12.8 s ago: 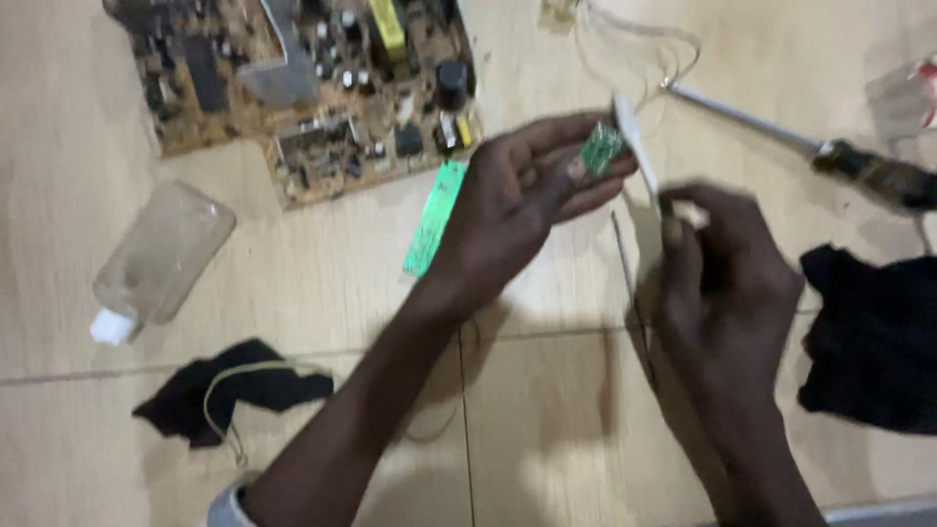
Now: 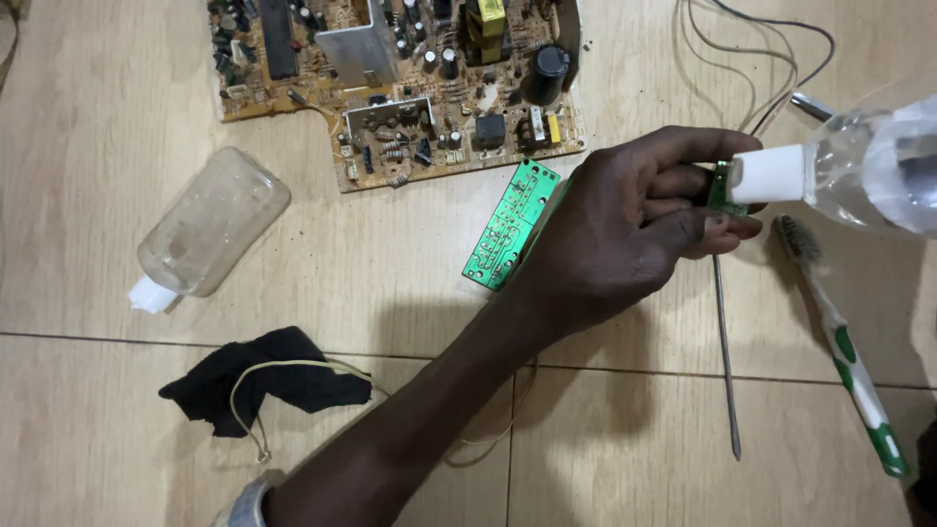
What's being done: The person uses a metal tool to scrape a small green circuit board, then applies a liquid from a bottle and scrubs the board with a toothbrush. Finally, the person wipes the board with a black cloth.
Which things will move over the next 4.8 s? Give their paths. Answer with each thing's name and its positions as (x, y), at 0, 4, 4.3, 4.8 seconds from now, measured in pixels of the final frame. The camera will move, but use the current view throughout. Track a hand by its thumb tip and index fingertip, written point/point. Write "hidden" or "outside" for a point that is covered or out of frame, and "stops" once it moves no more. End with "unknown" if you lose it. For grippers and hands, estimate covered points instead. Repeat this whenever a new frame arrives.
small green circuit board with wires: (723, 187) (744, 188) (744, 193) (733, 192)
left hand: (724, 223)/(755, 154) (730, 220)/(773, 162) (734, 223)/(774, 163) (728, 220)/(764, 162)

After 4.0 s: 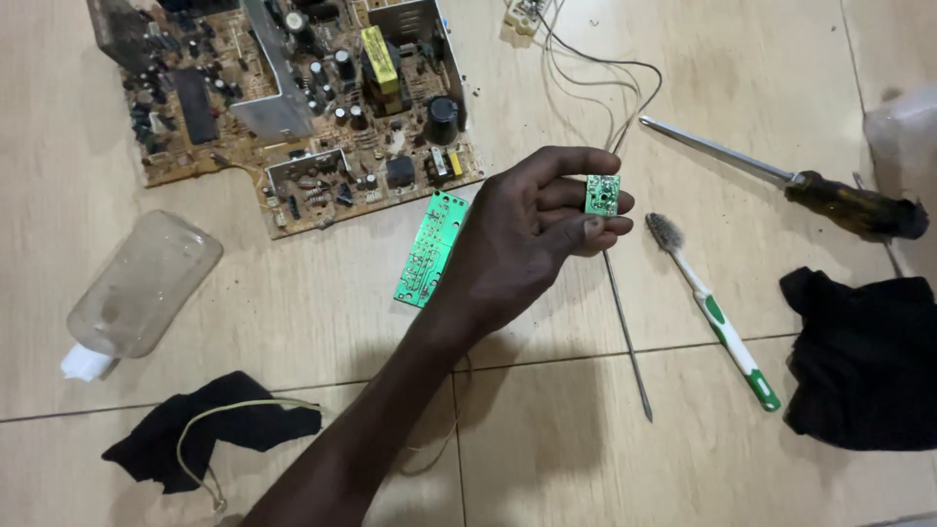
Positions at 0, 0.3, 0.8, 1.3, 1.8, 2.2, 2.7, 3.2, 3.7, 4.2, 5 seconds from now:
small green circuit board with wires: (602, 195) (603, 198) (595, 199) (595, 187) (587, 178) (580, 177) (583, 187) (585, 185) (576, 189) (581, 199) (578, 181)
white and green toothbrush: (713, 310) (713, 310) (713, 310) (752, 154) (699, 160) (680, 168) (673, 176) (661, 192) (686, 173) (685, 165) (715, 163)
left hand: (595, 221)/(619, 172) (599, 224)/(619, 173) (594, 222)/(613, 173) (596, 213)/(604, 160) (599, 208)/(593, 147) (588, 210)/(595, 142) (587, 210)/(592, 159) (598, 223)/(593, 163) (588, 216)/(576, 162) (578, 227)/(588, 172) (584, 208)/(586, 157)

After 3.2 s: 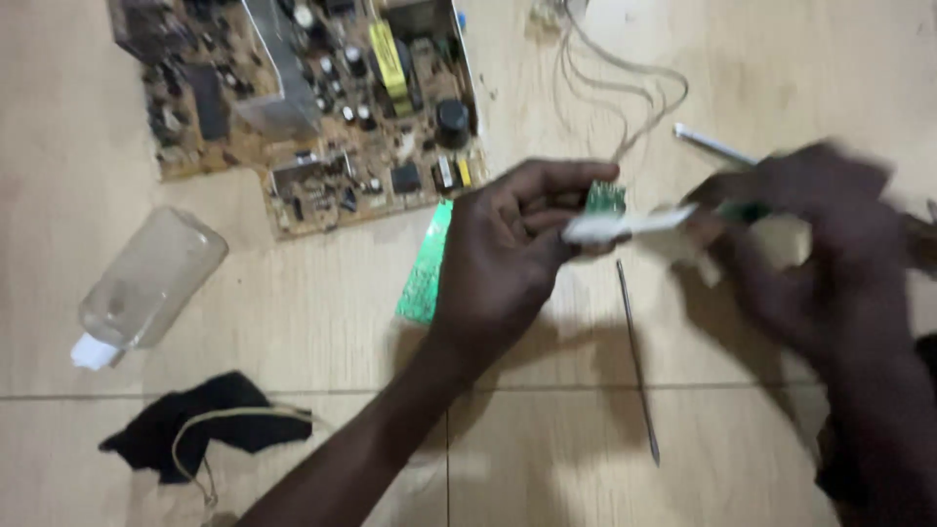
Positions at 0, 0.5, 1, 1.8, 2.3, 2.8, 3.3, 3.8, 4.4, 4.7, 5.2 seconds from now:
small green circuit board with wires: (605, 202) (595, 205) (601, 215) (595, 199) (594, 200) (584, 210) (592, 209) stops
white and green toothbrush: (688, 217) (721, 196) (719, 187) (754, 187) (720, 196) (681, 217) (701, 202) (709, 205) (824, 166) (794, 180) (688, 216)
left hand: (616, 244)/(615, 178) (606, 236)/(597, 176) (595, 245)/(610, 187) (599, 230)/(606, 173) (606, 221)/(611, 167) (560, 238)/(599, 177) (571, 228)/(599, 184) (573, 216)/(603, 187) (559, 227)/(598, 188) (554, 227)/(594, 186) (556, 238)/(599, 187)
right hand: (685, 215)/(696, 212) (730, 191)/(733, 182) (719, 188)/(727, 198) (762, 175)/(767, 174) (721, 194)/(732, 185) (681, 209)/(688, 210) (700, 196)/(706, 197) (712, 197)/(719, 199) (819, 157)/(816, 160) (814, 163)/(808, 181) (703, 194)/(708, 212)

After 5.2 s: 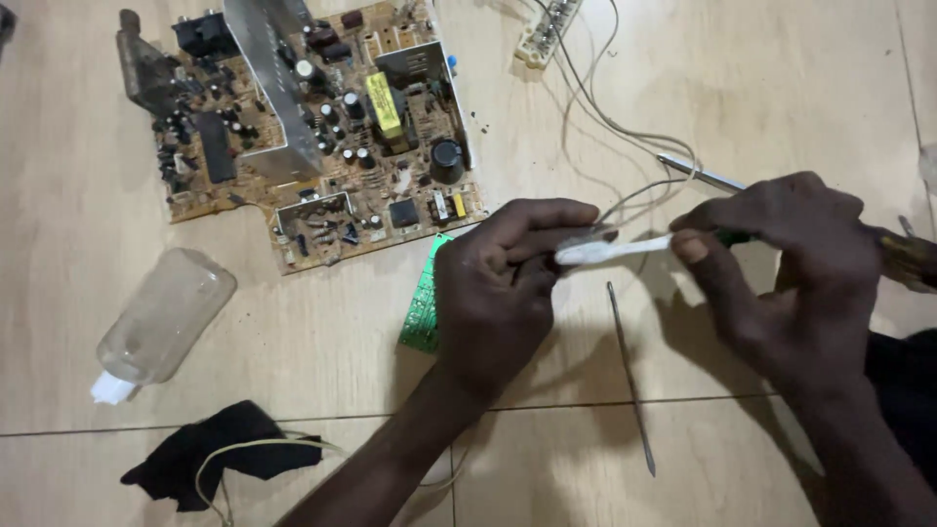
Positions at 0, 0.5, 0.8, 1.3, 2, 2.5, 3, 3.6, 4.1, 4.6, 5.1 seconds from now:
small green circuit board with wires: (584, 242) (584, 239) (588, 251) (595, 232) (633, 251) (616, 262) (605, 241) (617, 266) (627, 276) (630, 288) (636, 274)
white and green toothbrush: (672, 242) (695, 234) (682, 240) (775, 209) (785, 265) (743, 297) (739, 291) (693, 337) (685, 332) (678, 336) (660, 336)
left hand: (549, 264)/(587, 217) (551, 251)/(590, 218) (559, 266)/(595, 222) (576, 249)/(592, 196) (629, 281)/(612, 207) (627, 302)/(632, 227) (615, 293)/(625, 212) (619, 301)/(630, 234) (635, 310)/(652, 249) (646, 325)/(659, 264) (630, 317)/(651, 256)
right hand: (685, 222)/(691, 237) (706, 214)/(708, 229) (684, 223)/(685, 236) (751, 229)/(713, 219) (655, 249)/(663, 246) (654, 267)/(660, 257) (751, 323)/(749, 267) (700, 373)/(702, 342) (683, 369)/(698, 337) (676, 373)/(690, 341) (647, 395)/(666, 348)

